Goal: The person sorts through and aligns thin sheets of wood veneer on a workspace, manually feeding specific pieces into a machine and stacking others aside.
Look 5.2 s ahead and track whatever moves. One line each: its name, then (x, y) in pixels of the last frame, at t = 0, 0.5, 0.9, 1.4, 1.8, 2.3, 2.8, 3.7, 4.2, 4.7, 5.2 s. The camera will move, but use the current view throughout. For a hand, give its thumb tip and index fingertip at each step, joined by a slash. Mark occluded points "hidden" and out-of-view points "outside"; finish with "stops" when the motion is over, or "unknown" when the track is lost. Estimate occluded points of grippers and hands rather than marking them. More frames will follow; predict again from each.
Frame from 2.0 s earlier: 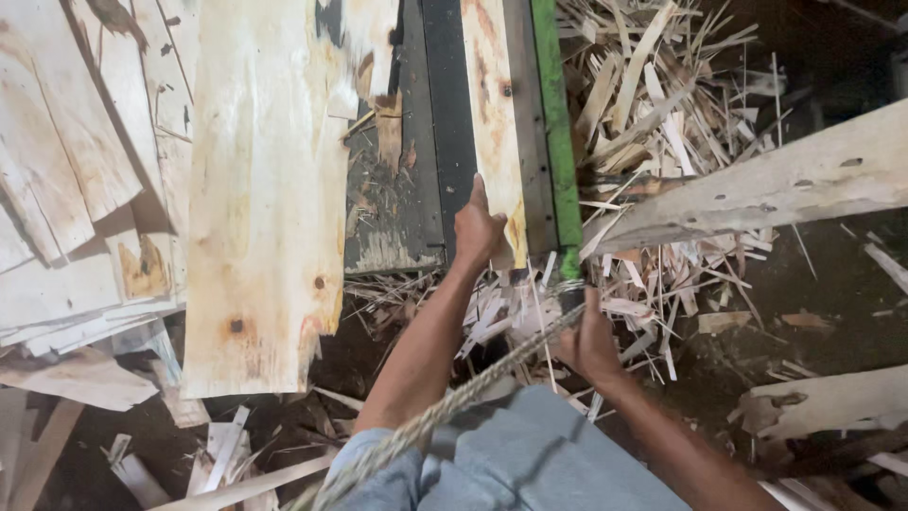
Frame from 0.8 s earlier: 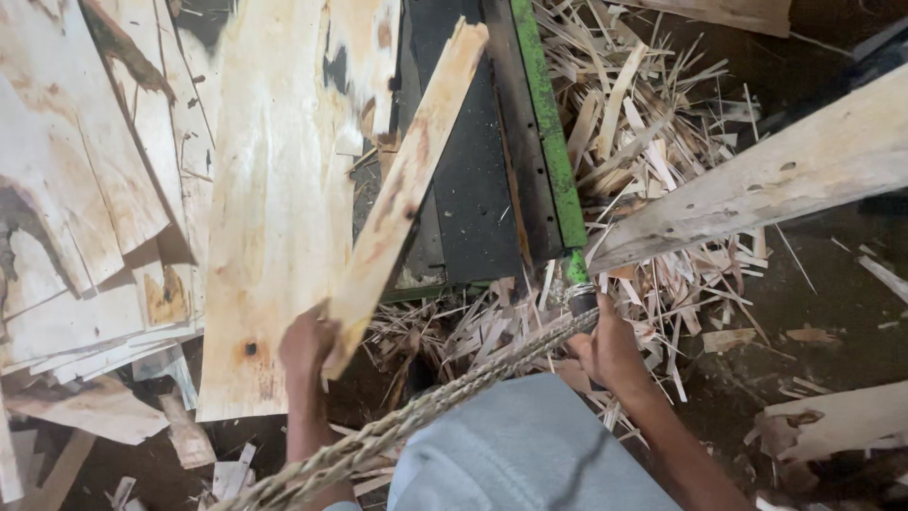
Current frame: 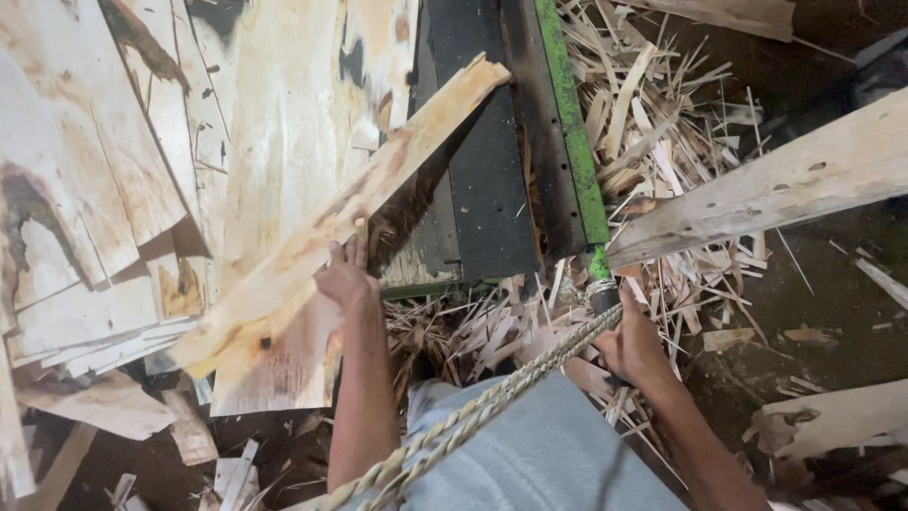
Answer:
long narrow veneer strip: (342, 217) (317, 185) (334, 174) (333, 171) (358, 197) (401, 246) (405, 241) (361, 255) (386, 224) (180, 296) hidden
green cutter blade lever with black handle: (572, 121) (564, 130) (601, 118) (576, 118) (593, 99) (588, 104) (572, 81) stops
left hand: (329, 249)/(332, 259) (304, 202)/(290, 194) (306, 191)/(291, 183) (300, 181)/(294, 177) (327, 183)/(328, 181) (415, 254)/(401, 248) (446, 327)/(447, 317) (443, 324)/(437, 308) (450, 325)/(456, 326) (289, 353)/(299, 344) (180, 395)/(176, 386)
right hand: (592, 329)/(612, 292) (575, 330)/(603, 285) (633, 329)/(643, 290) (606, 315)/(615, 286) (613, 312)/(635, 281) (614, 308)/(618, 290) (522, 343)/(518, 327) (488, 358)/(486, 335) (498, 352)/(494, 333) (390, 343)/(388, 333) (181, 396)/(165, 347)

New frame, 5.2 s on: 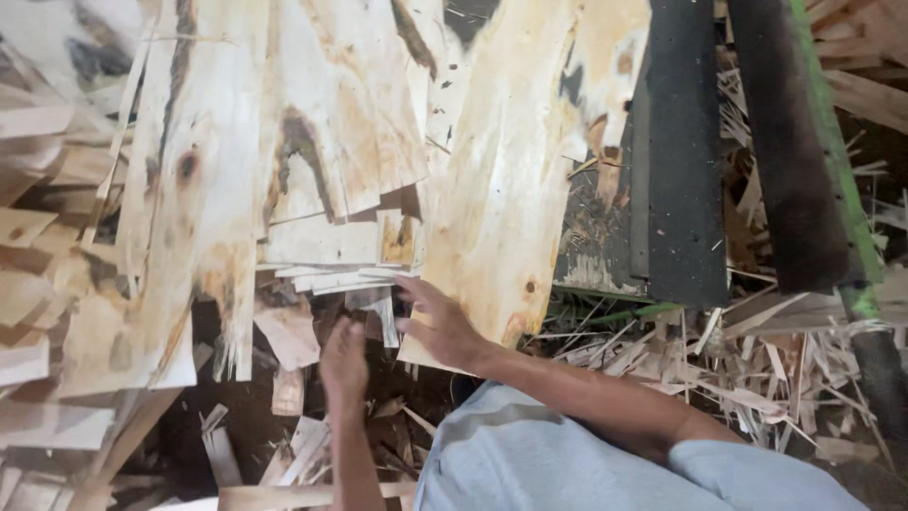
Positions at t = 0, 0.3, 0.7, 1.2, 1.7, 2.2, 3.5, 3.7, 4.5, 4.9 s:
green cutter blade lever with black handle: (830, 149) (830, 149) (830, 149) (830, 149) (830, 149) (830, 149) (830, 149) (902, 262) outside outside
wide knotted veneer sheet: (504, 163) (508, 171) (496, 179) (482, 202) (460, 196) (481, 232) stops
short veneer piece with dark knot: (607, 64) (607, 64) (607, 64) (607, 64) (603, 80) (628, 232) (752, 317) (706, 311) (697, 251) (676, 260)
left hand: (355, 332)/(345, 324) (410, 326)/(396, 323) (382, 330)/(377, 324) (382, 363)/(363, 347) (376, 332)/(367, 320) (593, 248)/(588, 261) (677, 298)/(671, 298) (667, 276)/(657, 273) (672, 253)/(658, 247) (632, 275)/(623, 275)
right hand: (401, 323)/(398, 275) (536, 328)/(545, 317) (526, 330)/(530, 316) (595, 167)/(603, 159) (608, 146)/(605, 137) (704, 375)/(684, 349) (822, 452)/(818, 443) (857, 419)/(835, 422) (883, 423)/outside (886, 442)/(902, 392)

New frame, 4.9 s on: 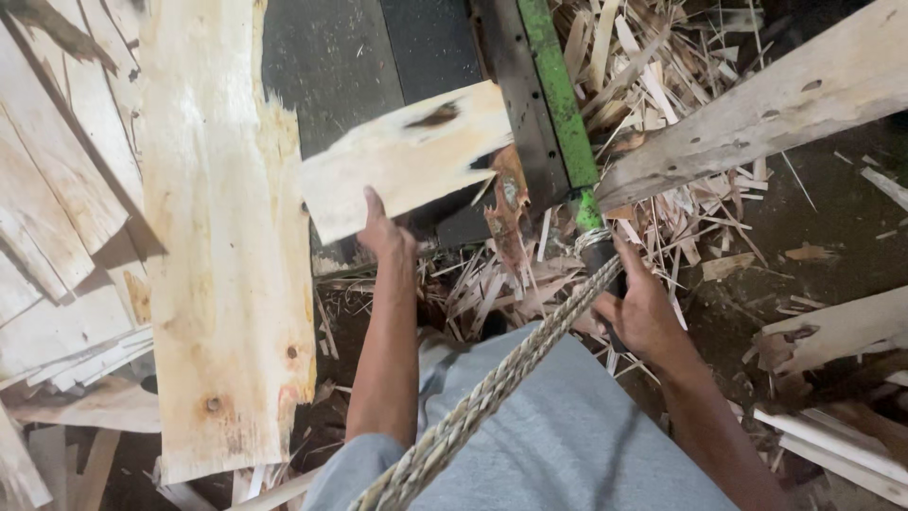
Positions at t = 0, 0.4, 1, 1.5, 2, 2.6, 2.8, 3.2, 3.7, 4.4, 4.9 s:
green cutter blade lever with black handle: (556, 78) (561, 77) (561, 78) (580, 67) (536, 92) (551, 73) (557, 75) (559, 71) (545, 84) (555, 76) (529, 100)
short veneer piece with dark knot: (409, 159) (402, 169) (439, 117) (437, 115) (436, 130) (431, 160) (435, 159) (470, 126) (473, 125) (475, 118) (468, 117)
left hand: (370, 195)/(376, 193) (357, 217)/(346, 215) (408, 151)/(412, 152) (403, 145)/(401, 144) (408, 147)/(408, 145) (423, 185)/(370, 166) (434, 205)/(396, 193) (459, 162)/(441, 156) (458, 166)/(446, 147) (471, 156)/(452, 142) (469, 154)/(449, 136)
right hand: (592, 296)/(610, 235) (595, 297)/(611, 231) (587, 288)/(613, 225) (615, 284)/(637, 215) (550, 288)/(574, 251) (575, 289)/(587, 259) (576, 290)/(592, 253) (575, 291)/(598, 247) (568, 287)/(584, 251) (581, 283)/(598, 245) (549, 285)/(565, 255)

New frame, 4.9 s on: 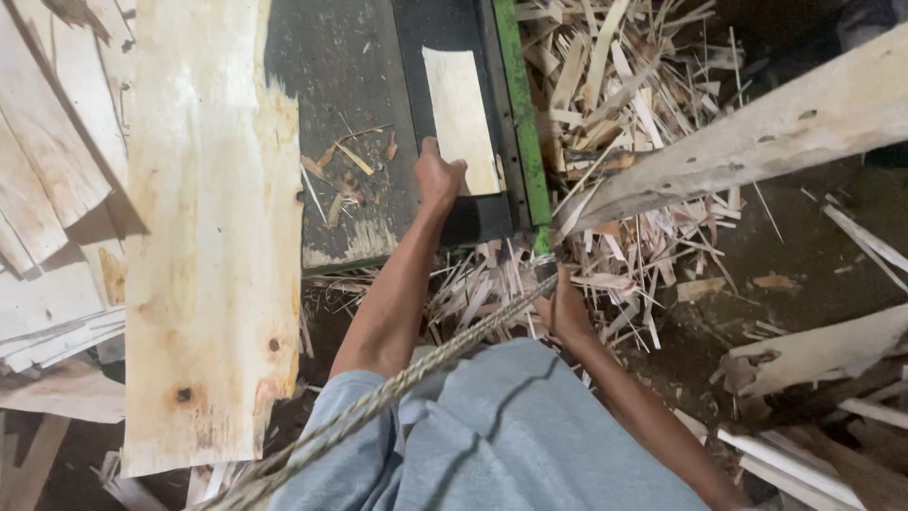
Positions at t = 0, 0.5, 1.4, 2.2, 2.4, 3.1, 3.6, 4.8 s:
green cutter blade lever with black handle: (522, 106) (554, 70) (552, 88) (523, 92) (487, 76) (434, 46) (393, 23) (393, 23)
wide knotted veneer sheet: (213, 199) (213, 199) (213, 199) (213, 199) (213, 199) (213, 199) (208, 191) (311, 105)
short veneer piece with dark knot: (461, 121) (436, 122) (476, 133) (432, 159) (428, 197) hidden hidden hidden
left hand: (460, 157)/(441, 139) (463, 164)/(451, 157) (472, 167)/(445, 130) (437, 209)/(434, 195) (432, 250)/(427, 234) outside (140, 415)/(159, 405) (279, 294)/(304, 259)
right hand: (536, 291)/(553, 261) (568, 294)/(582, 262) (555, 294)/(571, 270) (553, 284)/(558, 265) (564, 255)/(561, 239) (348, 333)/(352, 322) (273, 343)/(283, 337) (258, 291)/(270, 257)

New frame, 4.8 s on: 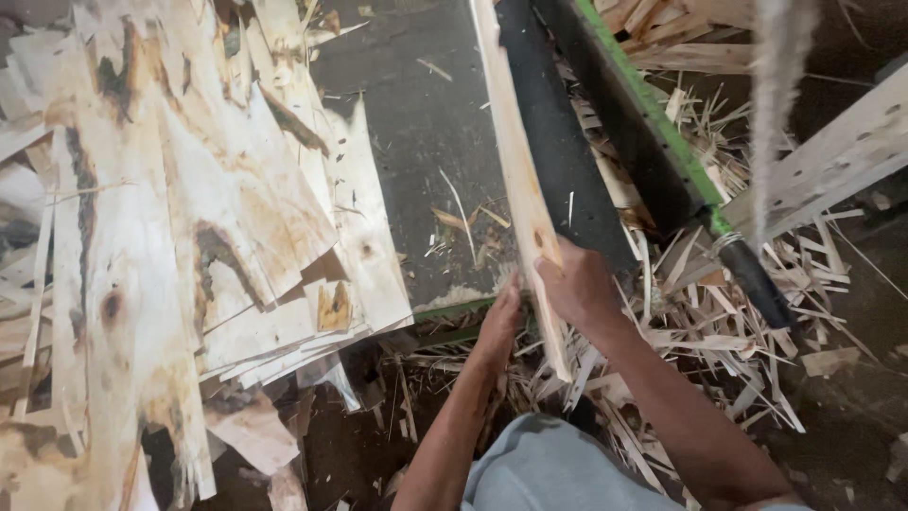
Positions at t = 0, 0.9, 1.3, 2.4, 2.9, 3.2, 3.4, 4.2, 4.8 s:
green cutter blade lever with black handle: (641, 99) (648, 95) (676, 86) (648, 105) (639, 118) (665, 95) (635, 125) (668, 105) (659, 98)
wide knotted veneer sheet: (518, 170) (554, 163) (562, 172) (563, 166) (552, 151) (552, 143) (550, 142) (542, 150) (524, 141)
left hand: (515, 293)/(514, 278) (587, 326)/(581, 328) (593, 335)/(586, 318) (593, 291)/(593, 296) (581, 266)/(578, 266) (577, 243)/(572, 241) (578, 239)/(568, 232) (600, 269)/(548, 242) (577, 227)/(569, 225)
right hand: (540, 263)/(539, 243) (762, 253)/(715, 271) (773, 275)/(764, 238) (711, 278)/(714, 234) (707, 288)/(714, 239) (755, 261)/(747, 210) (700, 288)/(703, 247) (728, 272)/(730, 250) (713, 278)/(719, 257)

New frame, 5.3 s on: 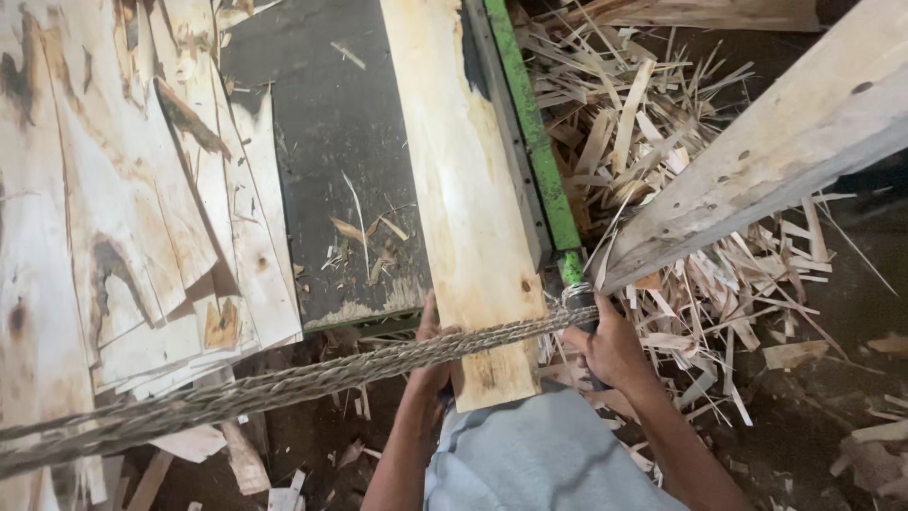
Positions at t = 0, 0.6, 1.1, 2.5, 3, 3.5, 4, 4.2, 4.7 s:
green cutter blade lever with black handle: (529, 121) (527, 123) (513, 122) (512, 120) (506, 119) (518, 137) (518, 145) (521, 168) (530, 146)
wide knotted veneer sheet: (461, 185) (483, 199) (490, 214) (484, 158) (480, 156) (476, 161) (477, 171) (479, 176) (460, 176)
left hand: (461, 330)/(435, 290) (492, 340)/(471, 307) (489, 352)/(474, 329) (494, 250)/(481, 233) (490, 248)/(474, 232) (489, 240)/(472, 221) (491, 246)/(467, 216) (490, 245)/(470, 217) (469, 253)/(459, 243)
right hand: (561, 330)/(573, 304) (566, 340)/(574, 308) (563, 344)/(578, 304) (562, 334)/(569, 296) (557, 334)/(572, 286) (571, 341)/(580, 295) (568, 335)/(575, 290) (550, 344)/(562, 311) (576, 330)/(583, 287)

